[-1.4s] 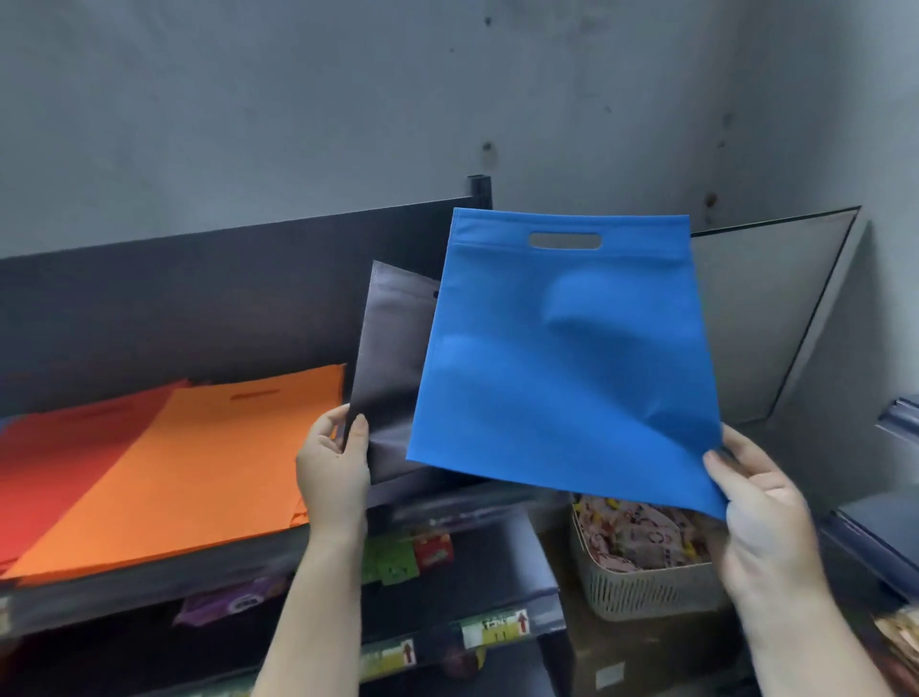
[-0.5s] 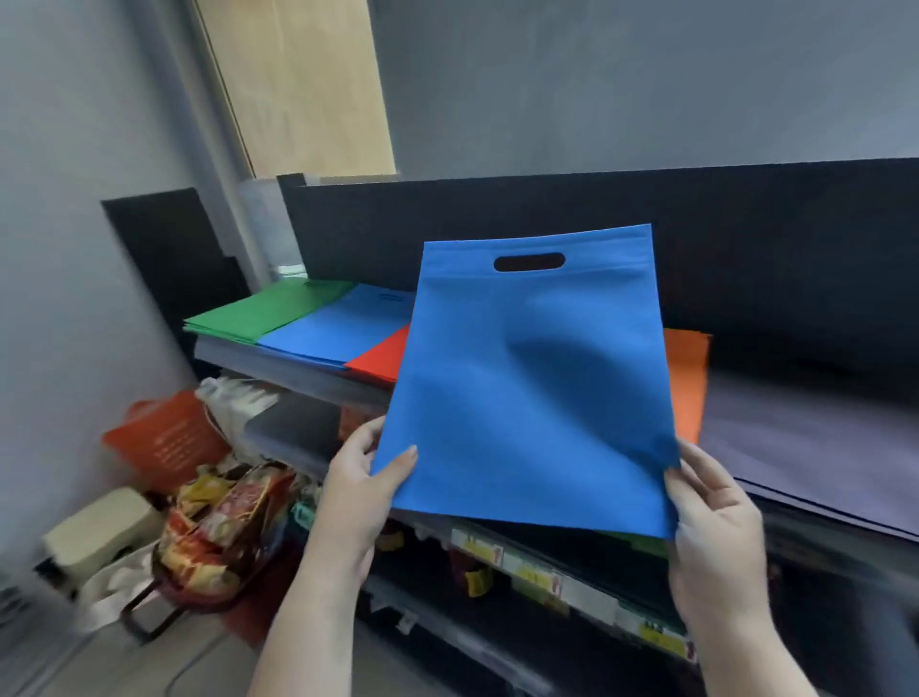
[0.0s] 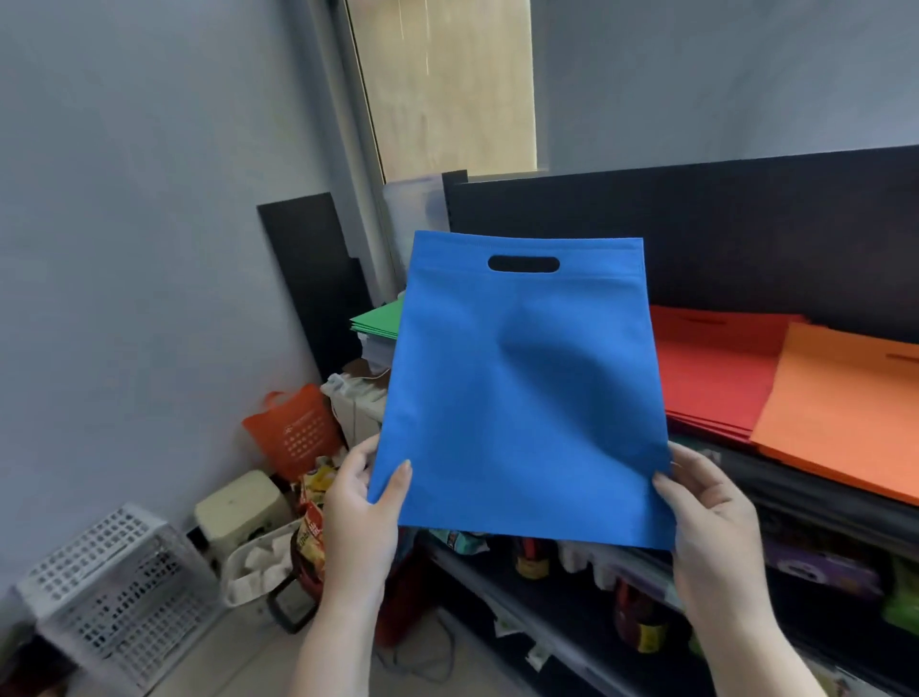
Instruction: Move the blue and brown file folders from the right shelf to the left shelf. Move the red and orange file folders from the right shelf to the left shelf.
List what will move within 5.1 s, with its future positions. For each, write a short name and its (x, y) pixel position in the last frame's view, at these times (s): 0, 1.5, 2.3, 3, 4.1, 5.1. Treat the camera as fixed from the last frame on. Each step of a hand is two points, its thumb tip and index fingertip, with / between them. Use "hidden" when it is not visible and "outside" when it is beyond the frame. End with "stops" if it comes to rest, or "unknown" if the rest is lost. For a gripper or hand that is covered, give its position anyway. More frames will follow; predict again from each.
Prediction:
blue bag-style folder: (527, 388) (536, 342) (529, 329) stops
left hand: (404, 455)/(401, 434) (472, 327)/(469, 311) (756, 297)/(766, 270) unknown
right hand: (657, 474)/(646, 449) (578, 359)/(595, 339) (873, 330)/outside unknown

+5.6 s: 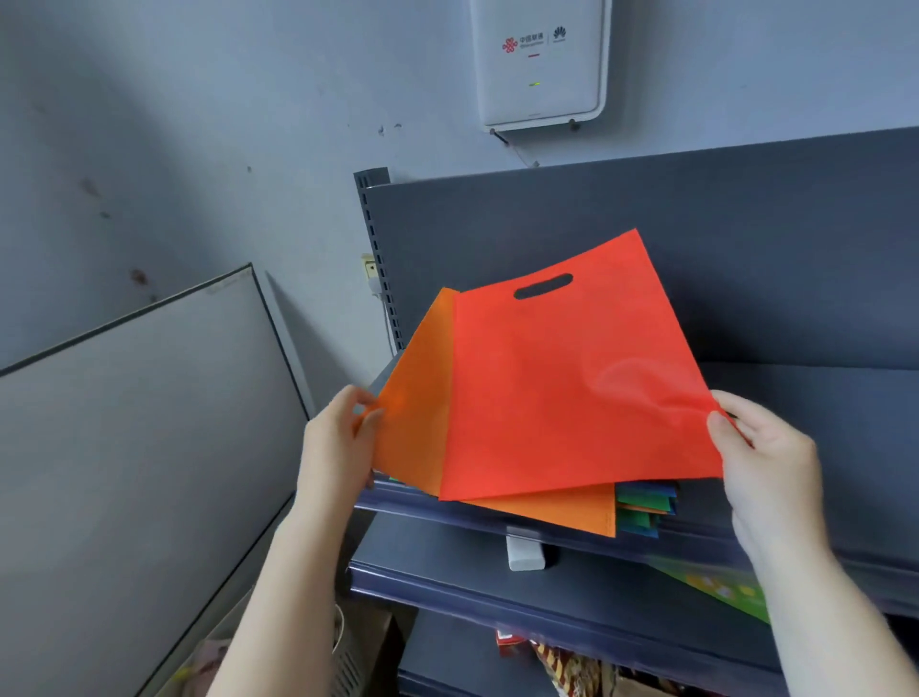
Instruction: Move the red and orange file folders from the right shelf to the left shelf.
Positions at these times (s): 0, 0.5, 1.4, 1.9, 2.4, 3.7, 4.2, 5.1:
red bag-style folder: (567, 377) (334, 360) hidden hidden hidden hidden hidden hidden
orange bag-style folder: (419, 402) outside hidden hidden hidden hidden hidden hidden
left hand: (372, 411)/(376, 415) outside unknown
right hand: (710, 413)/(689, 389) (474, 422)/(459, 399) unknown

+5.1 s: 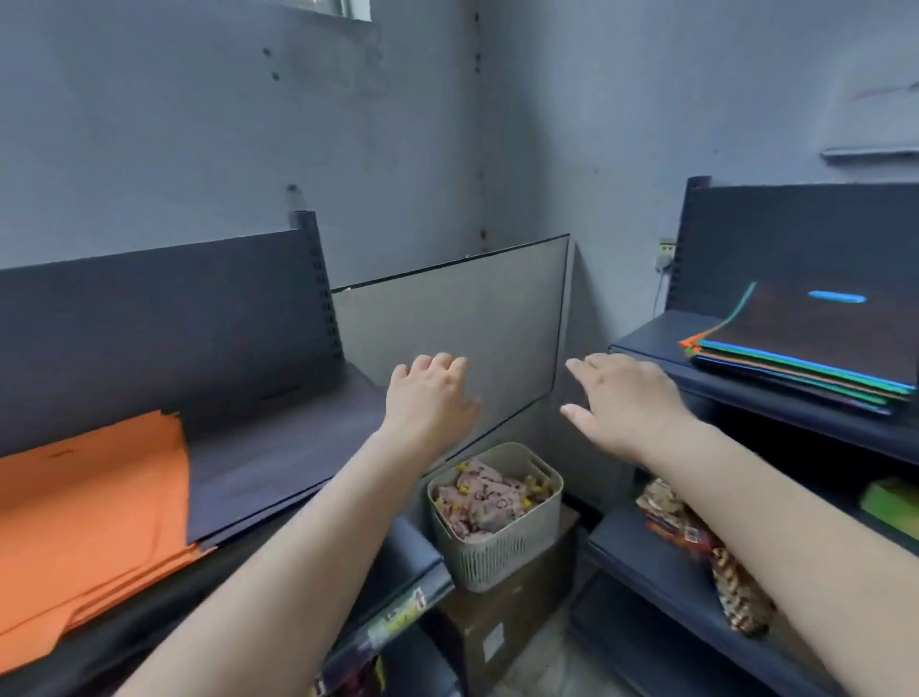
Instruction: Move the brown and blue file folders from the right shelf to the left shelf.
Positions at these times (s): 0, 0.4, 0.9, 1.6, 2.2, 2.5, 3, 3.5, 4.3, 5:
brown bag-style folder: (818, 333) (818, 333) (818, 333) (853, 334) (852, 336) (858, 327) (804, 335) (626, 364) (322, 367) (250, 452)
blue bag-style folder: (804, 365) (804, 365) (804, 365) (804, 365) (738, 313) (740, 299) (689, 298) (513, 362) (95, 475) outside
left hand: (478, 392)/(463, 362) (670, 374)/(654, 350) (754, 342)/(736, 335) (767, 338)/(756, 336) (711, 326)/(706, 322) (704, 311)/(709, 312) (632, 352)/(636, 348) (461, 431)/(462, 424) outside outside
right hand: (554, 395)/(565, 357) (759, 396)/(776, 366) (852, 368)/(876, 365) outside outside outside outside (746, 435)/(742, 410) (436, 401)/(423, 385) (333, 431)/(333, 411)

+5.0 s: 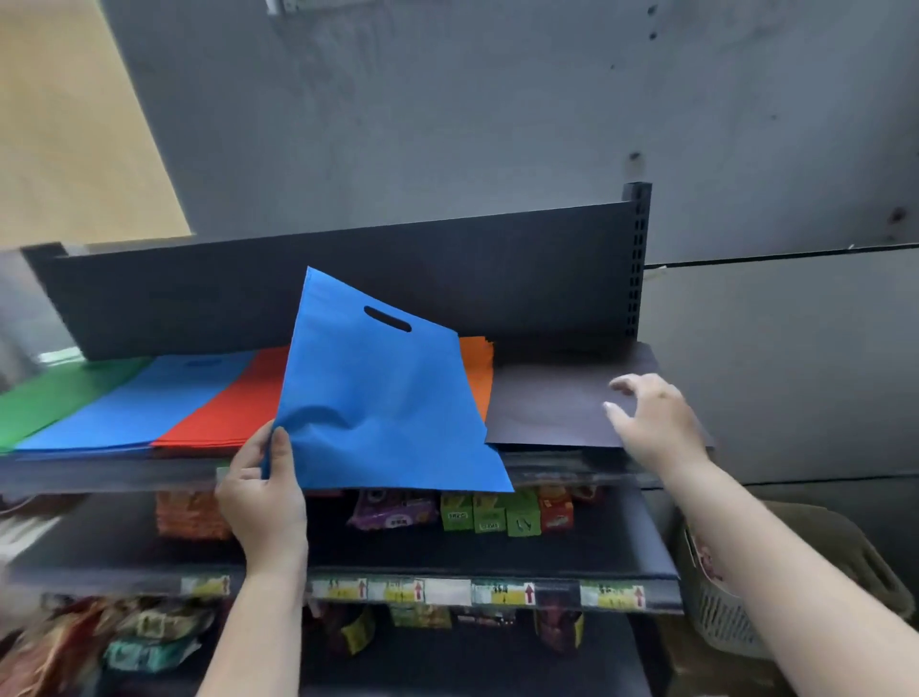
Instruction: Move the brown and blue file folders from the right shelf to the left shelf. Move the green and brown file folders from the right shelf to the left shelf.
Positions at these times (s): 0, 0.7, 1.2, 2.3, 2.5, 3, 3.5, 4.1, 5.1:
blue bag-style folder: (381, 395) (135, 414) (64, 387) (152, 403) stops
left hand: (275, 427)/(272, 418) outside outside (83, 415)/(86, 404) (115, 395)/(124, 379) (272, 372)/(288, 337) (529, 427)/(550, 368) outside outside
right hand: (609, 401)/(615, 383) (255, 461)/(243, 452) (152, 430)/(135, 424) (185, 411)/(203, 418) (182, 397)/(206, 390) (288, 386)/(320, 341) (578, 473)/(638, 407) outside unknown

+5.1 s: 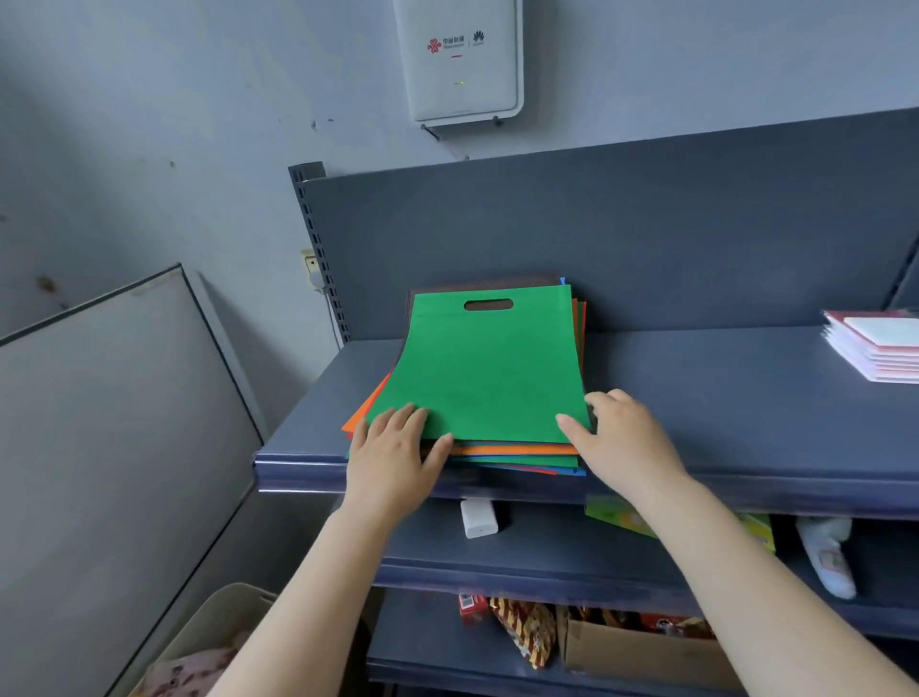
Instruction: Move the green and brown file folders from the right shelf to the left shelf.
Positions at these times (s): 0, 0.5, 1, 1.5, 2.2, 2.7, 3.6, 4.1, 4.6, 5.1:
green bag-style folder: (491, 366) (527, 352) (529, 342) (499, 343) (243, 388) outside hidden hidden hidden hidden
brown bag-style folder: (485, 285) (485, 285) (411, 369) (384, 382) outside hidden hidden hidden hidden hidden
left hand: (446, 433)/(425, 406) (451, 389)/(442, 394) (399, 398)/(374, 398) (356, 393)/(358, 402) outside unknown
right hand: (557, 411)/(585, 401) (617, 391)/(612, 390) (626, 376)/(618, 350) (602, 380)/(591, 356) (378, 405)/(355, 381) outside unknown

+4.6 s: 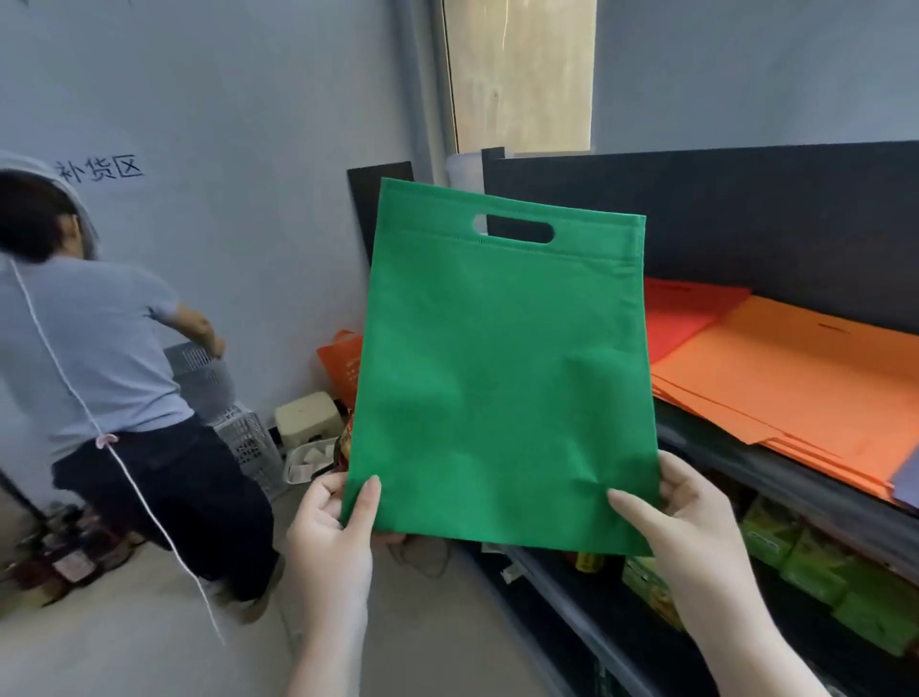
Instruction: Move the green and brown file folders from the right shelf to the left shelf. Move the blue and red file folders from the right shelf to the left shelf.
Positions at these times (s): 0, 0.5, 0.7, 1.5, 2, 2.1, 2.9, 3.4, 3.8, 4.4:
green bag-style folder: (505, 374) (404, 297) (402, 265) (412, 213) (429, 251) (429, 251) (430, 248) hidden hidden hidden
left hand: (368, 478)/(365, 483) (324, 374)/(324, 375) (328, 334)/(329, 334) (379, 249)/(376, 248) (411, 268)/(410, 265) (412, 269)/(410, 264) (552, 223)/(564, 203) (768, 311)/(807, 279) outside unknown
right hand: (607, 492)/(612, 450) (477, 367)/(473, 347) (463, 328)/(459, 314) (460, 258)/(460, 267) (470, 281)/(470, 282) (468, 282)/(469, 284) (571, 242)/(607, 217) (796, 371)/outside unknown

